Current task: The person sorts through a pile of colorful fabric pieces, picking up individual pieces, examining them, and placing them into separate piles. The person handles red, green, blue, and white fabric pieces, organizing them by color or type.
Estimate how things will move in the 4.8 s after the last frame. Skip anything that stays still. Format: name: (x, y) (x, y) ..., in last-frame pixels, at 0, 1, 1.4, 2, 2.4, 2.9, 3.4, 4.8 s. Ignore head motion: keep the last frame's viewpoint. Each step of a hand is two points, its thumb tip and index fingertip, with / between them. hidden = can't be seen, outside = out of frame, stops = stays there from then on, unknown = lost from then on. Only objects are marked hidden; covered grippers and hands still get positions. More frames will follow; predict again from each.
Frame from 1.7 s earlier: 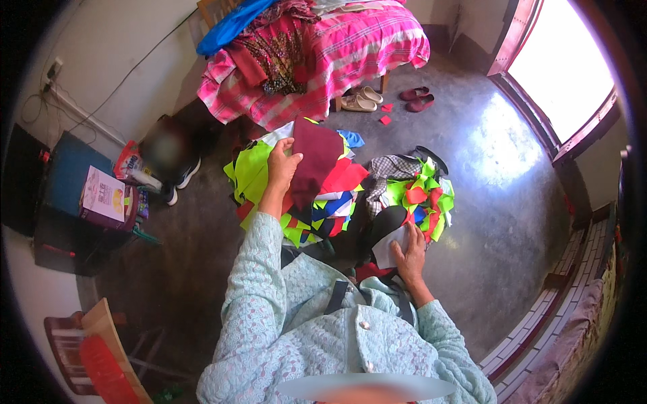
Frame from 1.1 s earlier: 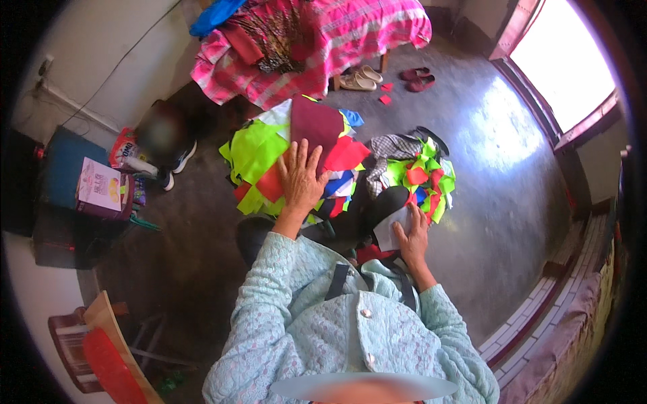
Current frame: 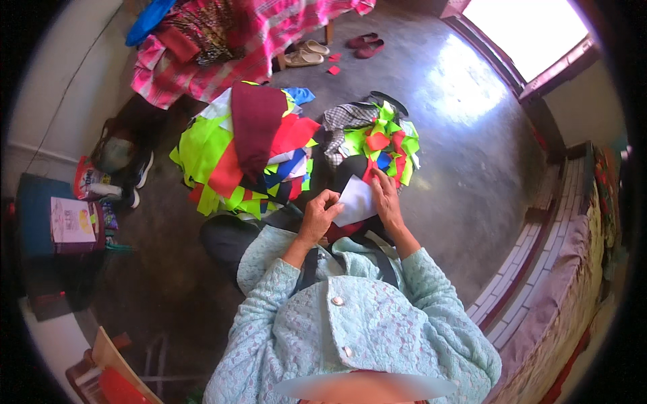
pale grey-white fabric piece: (356, 203) (217, 115) (220, 116) (210, 117) stops
long red fabric strip: (344, 230) (355, 210) (357, 210) (358, 213) (365, 199) (363, 201) (318, 188) (230, 147)
left hand: (343, 205)/(340, 203) (203, 121)/(199, 121) (204, 133)/(192, 130) (314, 167)/(312, 165) (364, 204)/(355, 193) (357, 217)/(350, 215) (326, 176)/(327, 168) (208, 151)/(193, 139)
right hand: (374, 182)/(376, 171) (360, 193)/(379, 168) (361, 193)/(380, 168) (358, 194)/(382, 170) (379, 189)/(388, 170) (388, 184)/(394, 169) (380, 186)/(384, 173) (376, 189)/(379, 176)

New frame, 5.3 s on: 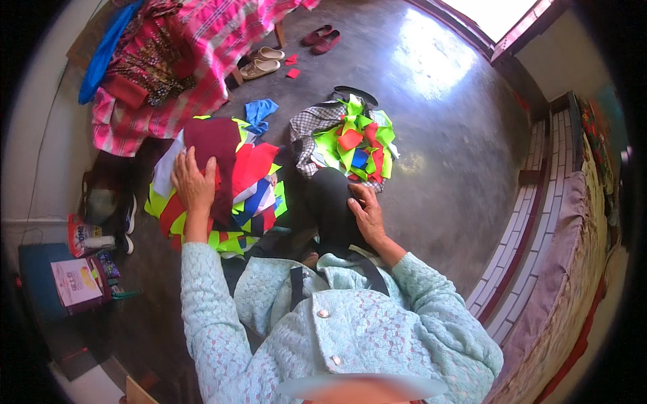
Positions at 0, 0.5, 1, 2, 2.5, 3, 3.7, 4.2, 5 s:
large neon green fabric piece: hidden hidden (351, 110) (351, 110) (351, 110) (351, 110) (349, 106) (345, 125) (348, 105)
neon green and white fabric scraps: hidden hidden (373, 121) (373, 121) (373, 121) (376, 138) (362, 117) (340, 137) (378, 88)
left hand: (212, 159)/(191, 147) (206, 167)/(189, 152) (203, 173)/(188, 156) (201, 183)/(182, 167) (199, 182)/(180, 168) (196, 184)/(176, 171) (196, 185)/(176, 174) (203, 178)/(185, 164) (211, 166)/(194, 150)
right hand: (351, 201)/(352, 187) (368, 197)/(364, 195) (384, 179)/(382, 183) (360, 160)/(367, 154) (336, 177)/(338, 165) (378, 164)/(387, 144) (374, 138)/(376, 128) (344, 164)/(347, 160) (382, 105)/(380, 101)

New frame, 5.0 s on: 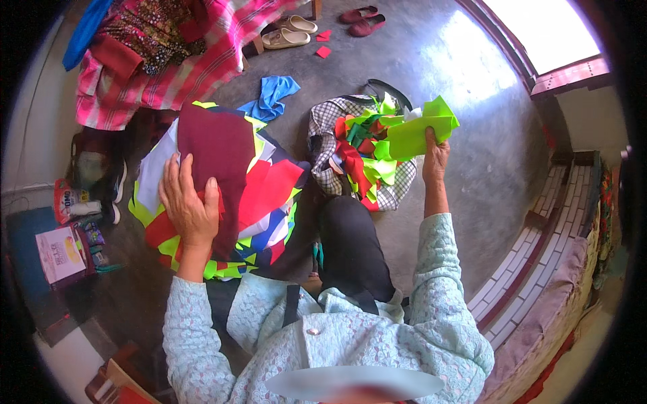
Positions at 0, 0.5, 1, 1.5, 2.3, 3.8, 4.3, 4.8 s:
large neon green fabric piece: (406, 139) (414, 135) (430, 163) (396, 245) (375, 287) (332, 270) (311, 267) (227, 289)
neon green and white fabric scraps: (439, 117) (468, 126) (505, 171) (457, 250) (438, 314) (403, 287) (389, 286) (370, 300)
left hand: (210, 179)/(189, 155) (212, 175)/(189, 152) (215, 171)/(191, 152) (213, 170)/(187, 150) (350, 285)/(353, 273) (294, 297)/(288, 298) (262, 292)/(265, 294) (157, 272)/(166, 260)
right hand: (430, 129)/(428, 123) (475, 127)/(466, 113) (501, 145)/(499, 123) (436, 214)/(441, 196) (441, 256)/(420, 237) (409, 236)/(397, 230) (391, 233)/(391, 221) (381, 241)/(383, 233)

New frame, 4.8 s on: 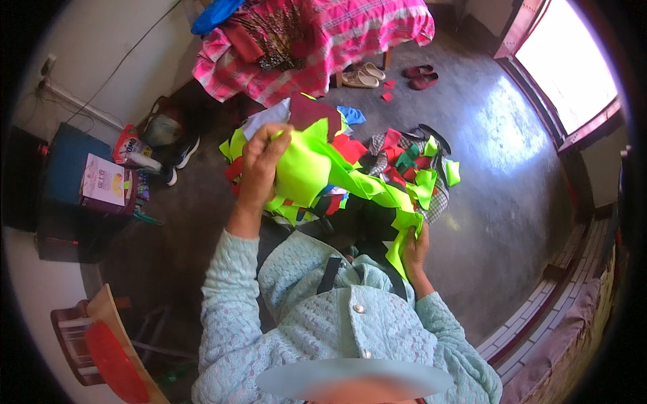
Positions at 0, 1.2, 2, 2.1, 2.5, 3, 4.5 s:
large neon green fabric piece: (318, 169) (314, 151) (287, 122) (283, 121) (266, 149) (265, 153) (259, 144)
left hand: (286, 134)/(291, 135) (294, 174)/(297, 155) (294, 46)/(292, 49) (276, 37)/(275, 43) (211, 124)/(202, 125) (238, 161)/(236, 165) (213, 128)/(217, 111)

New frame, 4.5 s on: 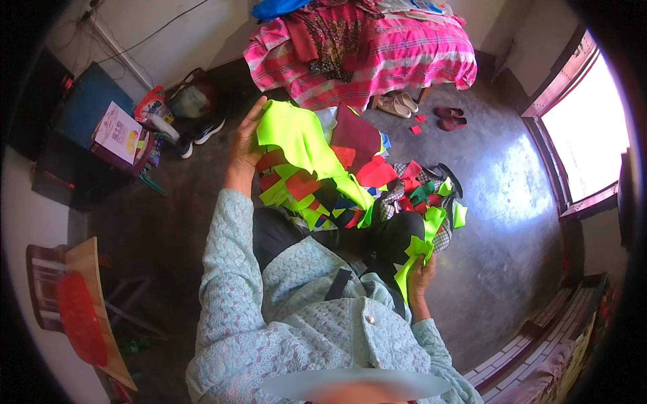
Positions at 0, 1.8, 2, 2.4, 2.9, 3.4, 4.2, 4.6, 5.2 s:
large neon green fabric piece: (301, 143) (301, 155) (301, 154) (308, 159) (304, 159) (309, 171) (300, 164) (300, 164) (302, 170)
left hand: (259, 114)/(266, 99) (350, 200)/(353, 194) (348, 202)/(350, 199) (308, 184)/(307, 179) (289, 184)/(287, 177) (316, 132)/(315, 129) (341, 167)/(349, 152) (329, 164)/(333, 159) (305, 150)/(302, 141)

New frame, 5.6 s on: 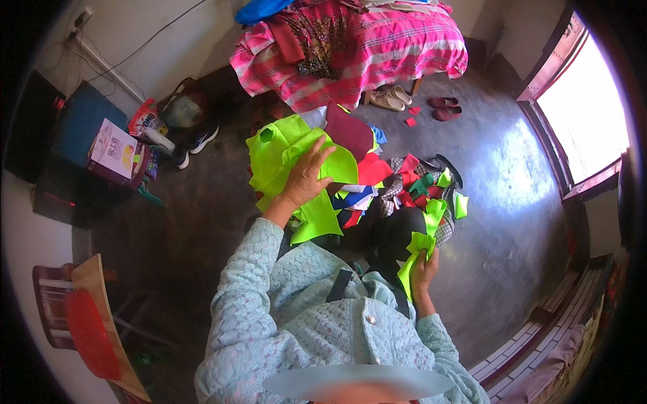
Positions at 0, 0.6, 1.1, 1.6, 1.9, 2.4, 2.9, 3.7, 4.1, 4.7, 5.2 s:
left hand: (328, 177)/(333, 148) (309, 157)/(306, 141) (322, 207)/(330, 200) (330, 188)/(332, 181) (341, 166)/(336, 162) (354, 162)/(352, 158) (345, 193)/(349, 184) (330, 199)/(339, 197) (331, 203)/(334, 197) (345, 157)/(338, 156) (348, 192)/(345, 188)

